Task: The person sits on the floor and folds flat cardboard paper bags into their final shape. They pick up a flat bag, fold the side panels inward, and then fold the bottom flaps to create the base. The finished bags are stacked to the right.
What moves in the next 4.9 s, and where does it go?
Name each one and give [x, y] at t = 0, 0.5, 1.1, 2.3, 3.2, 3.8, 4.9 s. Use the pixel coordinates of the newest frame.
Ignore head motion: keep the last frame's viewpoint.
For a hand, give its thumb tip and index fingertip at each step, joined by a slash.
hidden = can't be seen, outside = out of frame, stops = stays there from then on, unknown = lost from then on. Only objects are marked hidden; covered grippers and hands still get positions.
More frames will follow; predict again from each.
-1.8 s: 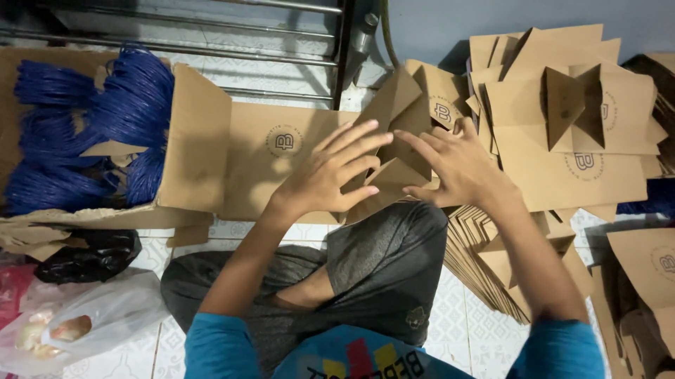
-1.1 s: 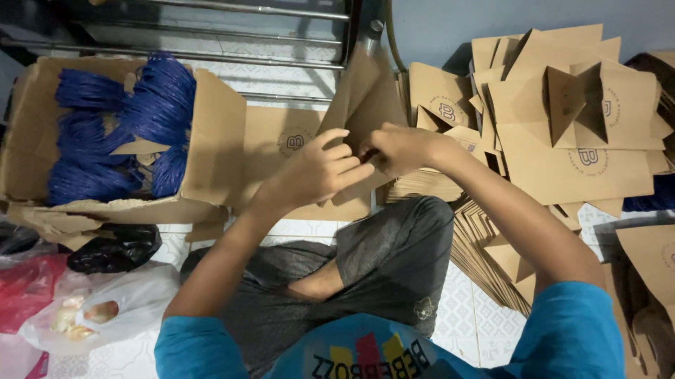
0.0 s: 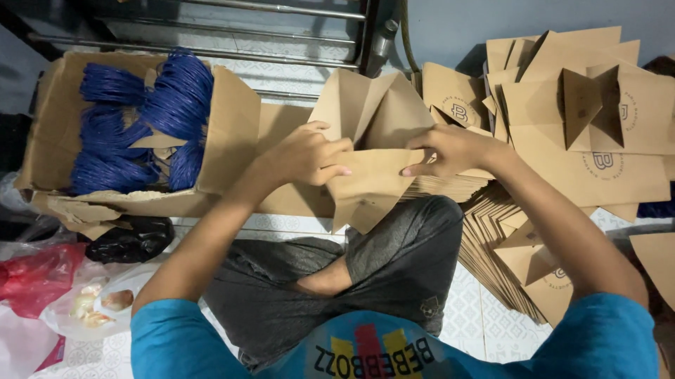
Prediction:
brown paper bag with logo: [369, 145] [374, 140] [373, 144] [348, 153] [316, 172] [382, 146] [393, 142]
left hand: [349, 172]/[353, 147] [361, 200]/[357, 177] [367, 194]/[362, 192] [353, 190]/[354, 186] [331, 179]/[336, 178] [352, 176]/[338, 157] [371, 189]/[375, 183]
right hand: [403, 176]/[398, 158] [392, 194]/[395, 173] [398, 188]/[395, 182] [367, 194]/[364, 189] [376, 193]/[380, 172] [344, 209]/[349, 210] [386, 194]/[386, 191]

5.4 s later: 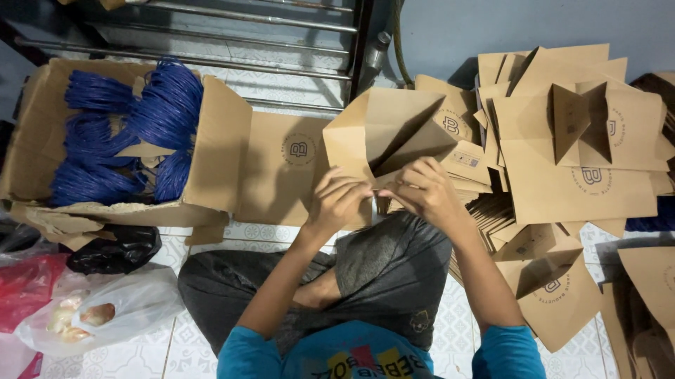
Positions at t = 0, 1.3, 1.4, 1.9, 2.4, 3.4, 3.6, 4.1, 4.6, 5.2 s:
brown paper bag with logo: [385, 142] [389, 155] [378, 157] [360, 164] [364, 158] [365, 162] [364, 160] [372, 162] [356, 158] [345, 150]
left hand: [367, 189]/[370, 188] [360, 184]/[360, 180] [355, 190]/[347, 182] [344, 190]/[325, 182] [362, 211]/[347, 186] [360, 212]/[353, 195] [357, 208]/[352, 196] [357, 207]/[350, 204] [352, 195]/[349, 170] [347, 193]/[358, 177]
right hand: [384, 191]/[396, 192] [365, 199]/[357, 187] [365, 202]/[357, 194] [394, 204]/[394, 196] [385, 187]/[392, 176] [380, 208]/[384, 199] [371, 206]/[372, 201] [363, 208]/[364, 205] [410, 184]/[399, 177] [351, 194]/[353, 182]

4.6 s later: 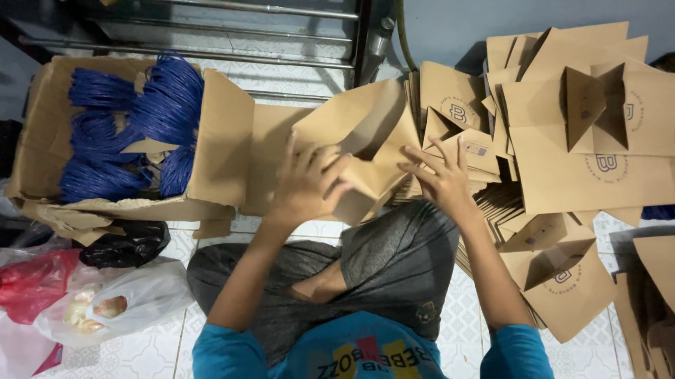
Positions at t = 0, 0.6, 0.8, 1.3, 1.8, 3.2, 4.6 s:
brown paper bag with logo: [356, 147] [344, 139] [347, 140] [345, 137] [345, 141] [361, 133] [359, 161]
left hand: [353, 184]/[349, 159] [347, 182]/[357, 166] [350, 183]/[354, 172] [349, 179]/[345, 183] [348, 172]/[339, 173] [363, 180]/[368, 172] [369, 207]/[344, 162]
right hand: [413, 173]/[401, 166] [352, 184]/[353, 172] [355, 184]/[352, 178] [355, 182]/[351, 180] [390, 176]/[386, 176] [378, 188]/[377, 179] [427, 186]/[436, 169]

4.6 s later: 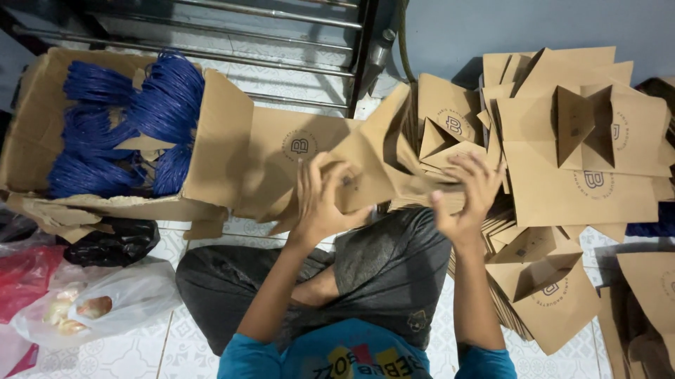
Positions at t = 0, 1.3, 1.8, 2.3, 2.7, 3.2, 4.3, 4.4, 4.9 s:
brown paper bag with logo: [364, 163] [333, 191] [328, 213] [328, 208] [333, 211] [343, 161] [334, 191] [332, 192] [325, 201]
left hand: [371, 208]/[348, 164] [367, 217]/[356, 173] [359, 199]/[367, 177] [354, 198]/[358, 195] [366, 196]/[356, 190] [342, 251]/[352, 208] [361, 218]/[357, 160] [362, 221]/[361, 160] [364, 222]/[362, 170]
right hand: [430, 189]/[439, 173] [375, 196]/[375, 189] [369, 207]/[372, 183] [370, 201]/[366, 200] [367, 200]/[361, 190] [415, 154]/[408, 145] [366, 196]/[369, 188] [365, 200]/[366, 191] [369, 203]/[366, 194]

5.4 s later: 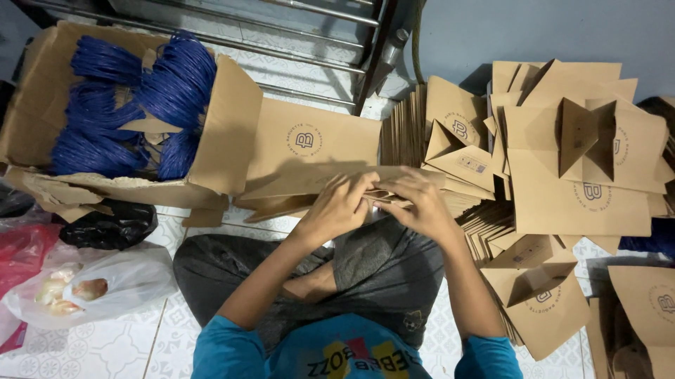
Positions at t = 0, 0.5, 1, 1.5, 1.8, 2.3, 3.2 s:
brown paper bag with logo: [337, 189] [345, 194] [334, 126] [339, 165] [333, 162] [317, 177] [322, 185]
left hand: [367, 202]/[379, 178] [366, 180]/[371, 165] [308, 177]/[286, 160] [297, 176]/[314, 171] [301, 188]/[281, 172] [314, 234]/[303, 196] [300, 242]/[301, 214]
right hand: [373, 205]/[375, 186] [402, 179]/[400, 184] [380, 172]/[389, 158] [323, 224]/[324, 189] [331, 206]/[331, 188] [332, 206]/[326, 188] [356, 234]/[343, 210]

